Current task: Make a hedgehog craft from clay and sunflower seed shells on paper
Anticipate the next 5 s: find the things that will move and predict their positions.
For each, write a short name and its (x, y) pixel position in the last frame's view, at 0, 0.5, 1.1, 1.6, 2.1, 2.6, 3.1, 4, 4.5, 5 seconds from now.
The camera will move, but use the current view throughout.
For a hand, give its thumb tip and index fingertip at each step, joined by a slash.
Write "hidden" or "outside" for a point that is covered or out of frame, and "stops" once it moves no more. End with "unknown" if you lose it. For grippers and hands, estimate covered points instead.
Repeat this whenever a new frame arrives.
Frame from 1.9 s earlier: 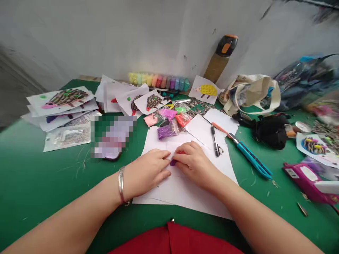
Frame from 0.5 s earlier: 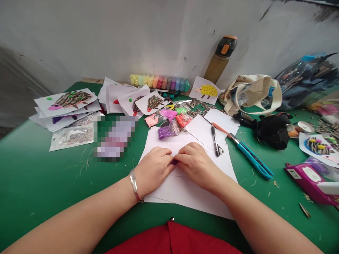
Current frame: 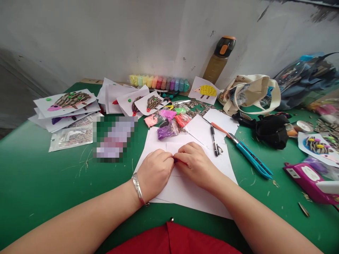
left hand: (173, 163)/(174, 166) (171, 162)/(170, 168) (170, 155)/(172, 163) (169, 154)/(170, 159) (170, 157)/(170, 164) (175, 151)/(174, 160) (173, 151)/(178, 153) (171, 132)/(174, 128) (172, 134)/(173, 123) (172, 137)/(174, 128)
right hand: (177, 159)/(173, 163) (177, 160)/(174, 165) (174, 165)/(174, 167) (174, 157)/(173, 162) (178, 154)/(176, 157) (174, 156)/(172, 156) (186, 140)/(184, 144) (172, 126)/(176, 126) (168, 128)/(177, 133) (169, 131)/(177, 134)

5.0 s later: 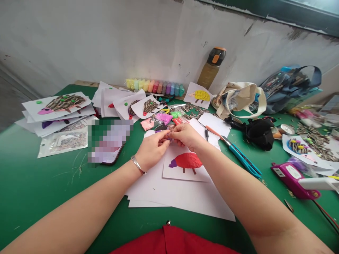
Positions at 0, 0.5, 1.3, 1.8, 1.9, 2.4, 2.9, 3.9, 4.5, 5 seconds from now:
left hand: (169, 141)/(171, 132) (166, 140)/(171, 136) (171, 155)/(176, 153) (171, 155)/(174, 159) stops
right hand: (166, 135)/(173, 138) (178, 171)/(172, 162) (174, 180)/(171, 171) (179, 177)/(174, 166) (180, 176)/(175, 166) (179, 174)/(176, 163) (176, 178)/(173, 169) (177, 176)/(173, 163) (180, 181)/(175, 173) (184, 180)/(178, 172)

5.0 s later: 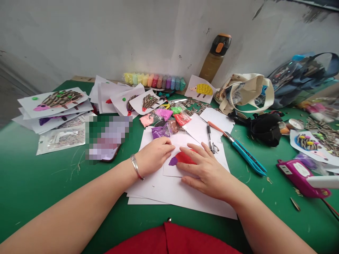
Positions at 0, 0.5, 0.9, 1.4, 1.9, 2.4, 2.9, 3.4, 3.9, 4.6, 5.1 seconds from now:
sunflower seed shell: hidden hidden hidden hidden hidden hidden hidden hidden hidden (216, 146) (221, 139)
left hand: (172, 151)/(175, 155) (172, 152)/(173, 156) (172, 152)/(174, 155) (172, 151)/(175, 154) (170, 151)/(173, 156) (172, 152)/(174, 156) (172, 151)/(177, 154) (173, 153)/(173, 158) (176, 171)/(178, 162) (174, 169)/(175, 151) (172, 170)/(173, 153)
right hand: (184, 177)/(178, 169) (182, 176)/(177, 162) (182, 176)/(177, 166) (180, 182)/(173, 170) (173, 187)/(168, 170) (173, 181)/(171, 159) (174, 178)/(172, 162) (182, 173)/(178, 159) (201, 163)/(187, 162) (219, 148)/(217, 151) (219, 142)/(221, 144)

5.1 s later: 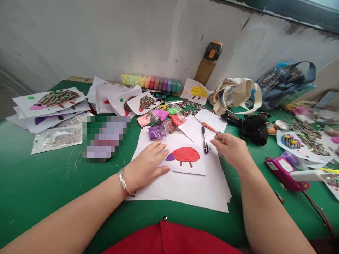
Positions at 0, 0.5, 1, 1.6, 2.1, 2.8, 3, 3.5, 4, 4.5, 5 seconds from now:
sunflower seed shell: (215, 138) (173, 159) (171, 160) (174, 158) (177, 158) hidden hidden hidden hidden hidden (178, 144)
left hand: (168, 168)/(169, 152) (166, 169)/(170, 158) (165, 171)/(170, 159) (165, 171)/(171, 160) (165, 171)/(171, 160) (164, 172)/(172, 160) (164, 172)/(172, 161) (164, 172)/(173, 161) (164, 173)/(173, 161) (163, 175)/(173, 163) (160, 176)/(168, 166)
right hand: (212, 142)/(214, 143) (177, 160)/(172, 163) (176, 158)/(174, 163) (179, 156)/(177, 161) (181, 155)/(178, 160) (173, 147)/(169, 151) (173, 149)/(170, 154) (172, 150)/(170, 155) (170, 152)/(166, 155) (173, 145)/(169, 149) (183, 142)/(179, 147)

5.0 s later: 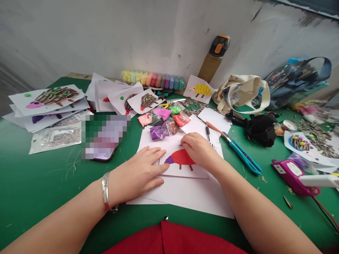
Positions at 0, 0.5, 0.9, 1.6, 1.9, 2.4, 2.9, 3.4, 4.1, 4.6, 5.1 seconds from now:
white card with red and purple clay hedgehog: (184, 158) (184, 158) (186, 160) (185, 162) (185, 162) (187, 161) (187, 165) stops
left hand: (161, 178)/(170, 168) (162, 184)/(170, 169) (163, 184)/(169, 169) (164, 184)/(170, 171) (164, 184)/(170, 170) (165, 185)/(173, 163) (163, 180)/(168, 164) stops
right hand: (186, 143)/(181, 148) (185, 146)/(181, 151) (176, 151)/(172, 156) (169, 160)/(168, 164) (170, 158)/(170, 163) (181, 150)/(176, 154) (178, 160)/(171, 165) (174, 160)/(172, 166) (174, 161)/(174, 168) stops

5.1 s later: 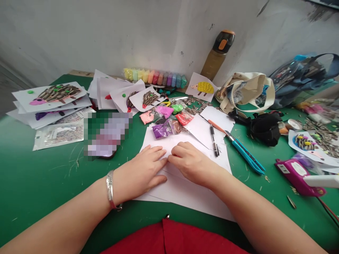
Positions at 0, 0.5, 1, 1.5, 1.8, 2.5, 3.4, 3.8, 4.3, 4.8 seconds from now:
white card with red and purple clay hedgehog: (188, 163) (188, 163) (188, 163) (192, 161) (193, 160) (197, 160) (197, 160) (197, 160) (197, 160) (192, 158)
sunflower seed shell: hidden hidden hidden (180, 156) (178, 157) (198, 143) (185, 144) (193, 139) (190, 142) (182, 140)
left hand: (165, 177)/(171, 162) (165, 178)/(170, 161) (166, 178)/(170, 162) (164, 177)/(173, 158) (166, 178)/(173, 159) (173, 182)/(175, 162) (177, 183)/(174, 177) (179, 184)/(175, 182) (179, 186)/(176, 181) (179, 190)/(178, 183)
right hand: (176, 159)/(176, 167) (177, 159)/(176, 166) (180, 157)/(176, 162) (186, 156)/(180, 158) (191, 161)/(177, 160) (205, 144)/(196, 143) (191, 144)/(186, 143) (199, 139)/(193, 139) (195, 144)/(190, 147) (190, 143)/(181, 145)

